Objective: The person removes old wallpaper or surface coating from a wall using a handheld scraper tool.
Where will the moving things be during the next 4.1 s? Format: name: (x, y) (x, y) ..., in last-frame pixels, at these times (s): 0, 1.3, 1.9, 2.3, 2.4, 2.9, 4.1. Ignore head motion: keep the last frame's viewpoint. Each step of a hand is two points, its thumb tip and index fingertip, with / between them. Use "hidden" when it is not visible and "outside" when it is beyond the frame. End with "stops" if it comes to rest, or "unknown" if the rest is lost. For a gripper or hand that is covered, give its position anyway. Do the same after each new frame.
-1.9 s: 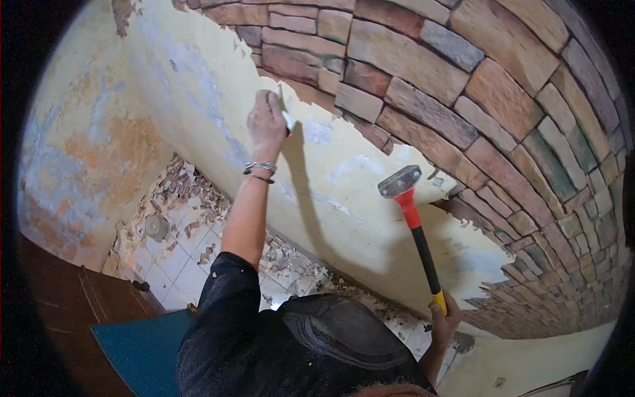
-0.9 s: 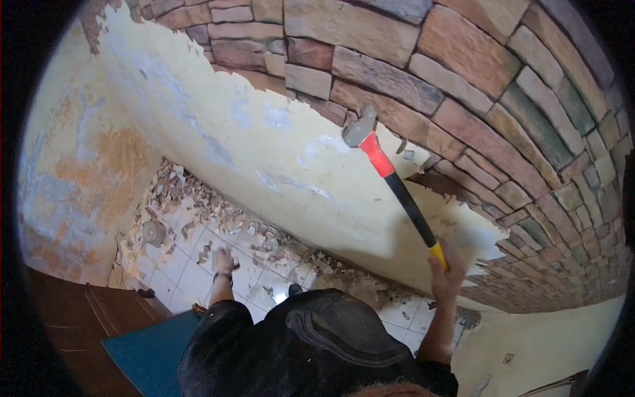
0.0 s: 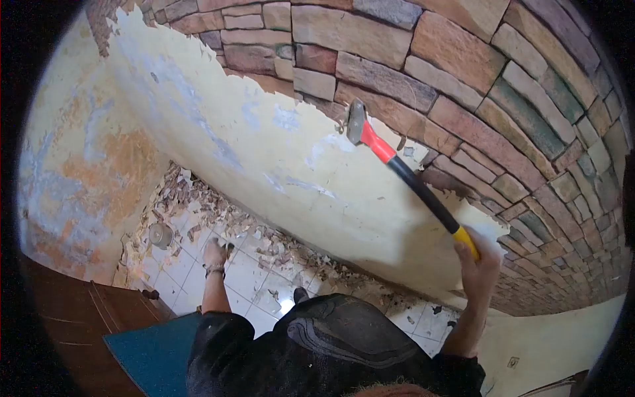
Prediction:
long red, black and yellow scraper: (410, 179) (279, 135) (380, 171) (371, 160) (381, 168) (407, 178) (355, 151)
left hand: (221, 245)/(218, 239) (238, 278)/(234, 279) (376, 199)/(382, 180) (386, 159)/(384, 155) (390, 160)/(384, 159) (420, 174)/(416, 175) (370, 145)/(368, 147)
right hand: (461, 243)/(468, 229) (324, 168)/(332, 162) (421, 239)/(429, 231) (426, 228)/(434, 215) (431, 232)/(439, 216) (457, 255)/(465, 232) (418, 221)/(423, 201)

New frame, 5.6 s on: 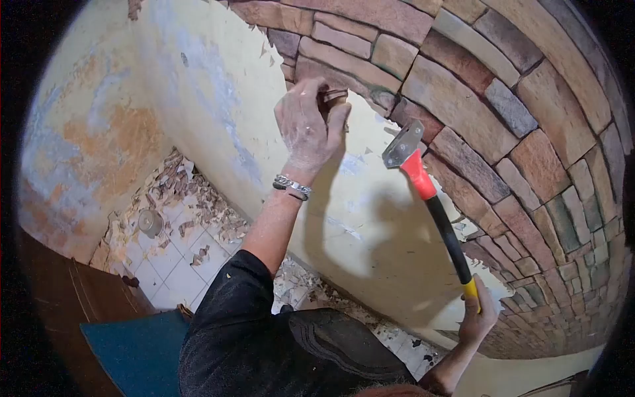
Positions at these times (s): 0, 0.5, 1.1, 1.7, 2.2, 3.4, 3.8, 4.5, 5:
long red, black and yellow scraper: (437, 210) (310, 110) (462, 163) (301, 59) (316, 211) (301, 138) (354, 221) (314, 141) (344, 167)
torn stone-pattern wallpaper strip: (334, 96) (292, 66) hidden hidden hidden hidden hidden hidden hidden
left hand: (344, 103)/(326, 85) (271, 92)/(267, 86) (269, 125)/(253, 110) (230, 100)/(232, 101) (221, 310)/(219, 309) (177, 190)/(178, 187) (231, 176)/(236, 170) (240, 188)/(243, 179) (187, 202)/(188, 197)
right hand: (470, 291)/(476, 276) (374, 167)/(375, 151) (499, 272)/(506, 249) (366, 96)/(379, 86) (361, 263)/(363, 251) (324, 221)/(331, 192) (348, 277)/(361, 272) (348, 216)/(361, 205) (359, 240)/(373, 236)

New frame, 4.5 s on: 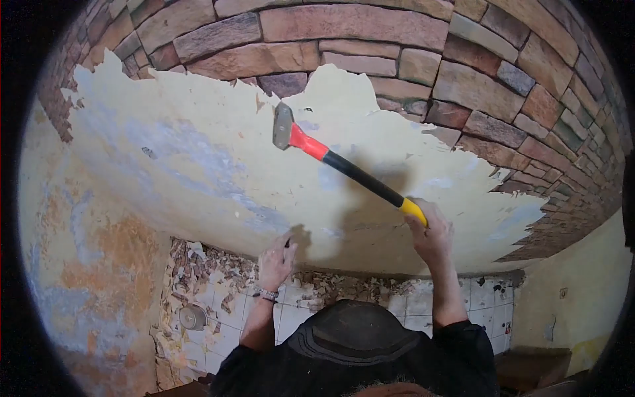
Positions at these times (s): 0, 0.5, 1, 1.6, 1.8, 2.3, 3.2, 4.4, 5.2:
long red, black and yellow scraper: (349, 170) (391, 179) (322, 181) (389, 276) (407, 247) (398, 203) (394, 210) (409, 208) (431, 228)
left hand: (290, 247)/(287, 238) (239, 287)/(235, 282) (240, 248)/(231, 235) (297, 157)/(261, 131) (317, 215)/(297, 191) (353, 257)/(357, 245) (355, 258)/(351, 261) (398, 263)/(397, 245) (417, 221)/(404, 198)
right hand: (418, 218)/(421, 204) (442, 233)/(447, 223) (379, 230)/(387, 218) (398, 311)/(400, 302) (391, 284)/(390, 273) (366, 236)/(359, 240) (396, 211)/(385, 213) (414, 205)/(407, 207) (422, 228)/(421, 228)

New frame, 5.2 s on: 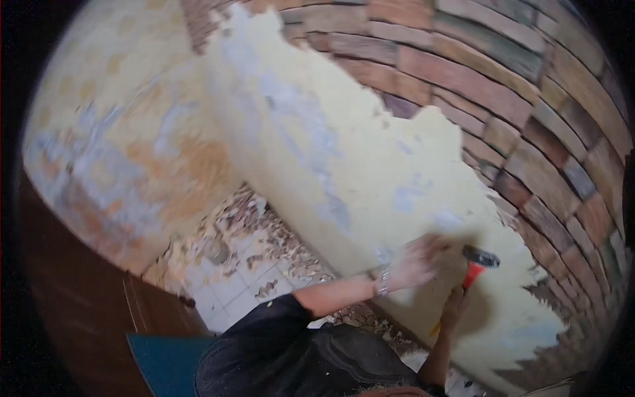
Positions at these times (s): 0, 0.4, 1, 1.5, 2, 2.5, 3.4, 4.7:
long red, black and yellow scraper: (458, 295) (448, 310) (456, 315) (478, 304) (492, 270) (502, 268) (494, 258) (479, 306)
curled pale wallpaper strip: hidden hidden (513, 223) (501, 208) (493, 209) (470, 215) hidden hidden
left hand: (450, 272)/(450, 248) (508, 235)/(517, 213) (510, 221)/(509, 216) (494, 210)/(491, 212) (486, 214)/(485, 216) (460, 218)/(461, 218) (274, 262)/(271, 260) (459, 185)/(448, 159)
right hand: (452, 290)/(451, 290) (446, 304)/(440, 310) (457, 309)/(451, 313) (474, 303)/(476, 300) (491, 267)/(492, 269) (494, 261)/(501, 262) (486, 253)/(495, 256) (472, 305)/(477, 296)

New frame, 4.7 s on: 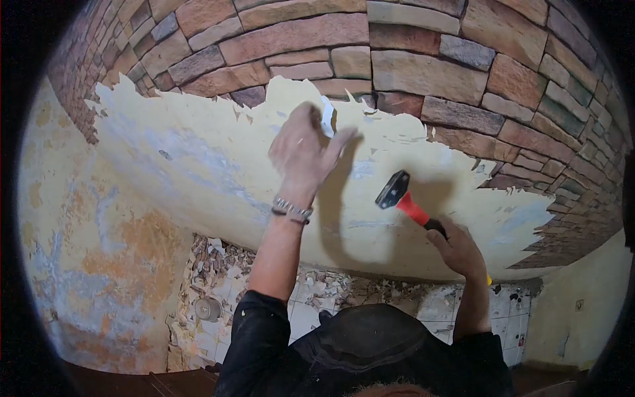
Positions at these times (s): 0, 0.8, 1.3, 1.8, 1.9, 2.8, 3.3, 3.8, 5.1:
long red, black and yellow scraper: (439, 231) (429, 141) (345, 130) (291, 130) (297, 128) (330, 126) (315, 143) (251, 142) (342, 223)
left hand: (336, 132)/(310, 115) (262, 325)/(258, 327) (257, 295)/(253, 297) (243, 266)/(240, 269) (231, 272)/(229, 272) (212, 212)/(213, 211) (194, 250)/(194, 250) (175, 139)/(155, 128) (259, 140)/(232, 109)
right hand: (429, 234)/(431, 223) (416, 141)/(425, 136) (328, 132)/(345, 125) (270, 132)/(291, 125) (274, 132)/(296, 124) (295, 121)/(323, 112) (280, 141)/(308, 132) (217, 146)/(239, 138) (334, 217)/(343, 218)

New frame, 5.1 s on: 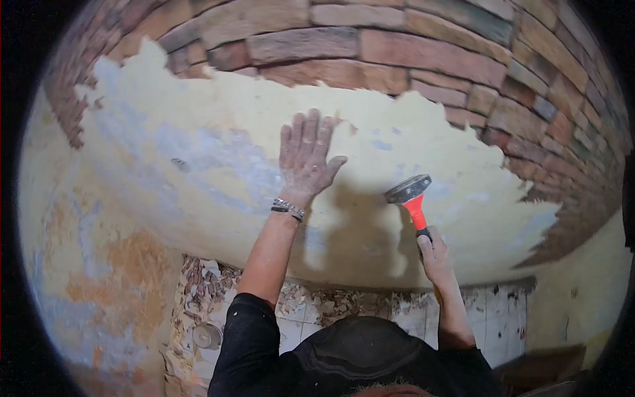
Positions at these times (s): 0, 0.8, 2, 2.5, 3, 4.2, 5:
long red, black and yellow scraper: (427, 241) (291, 157) (457, 301) (493, 254) (470, 243) (493, 232) (500, 240)
left hand: (340, 154)/(319, 114) (282, 203)/(253, 184) (341, 157)/(295, 140) (474, 256)/(463, 229) (447, 269)/(440, 263) (478, 258)/(471, 253) (490, 268)/(485, 267)
right hand: (422, 236)/(423, 237) (265, 149)/(280, 143) (453, 295)/(452, 298) (498, 248)/(491, 249) (489, 236)/(483, 236) (510, 225)/(506, 225) (513, 237)/(509, 236)

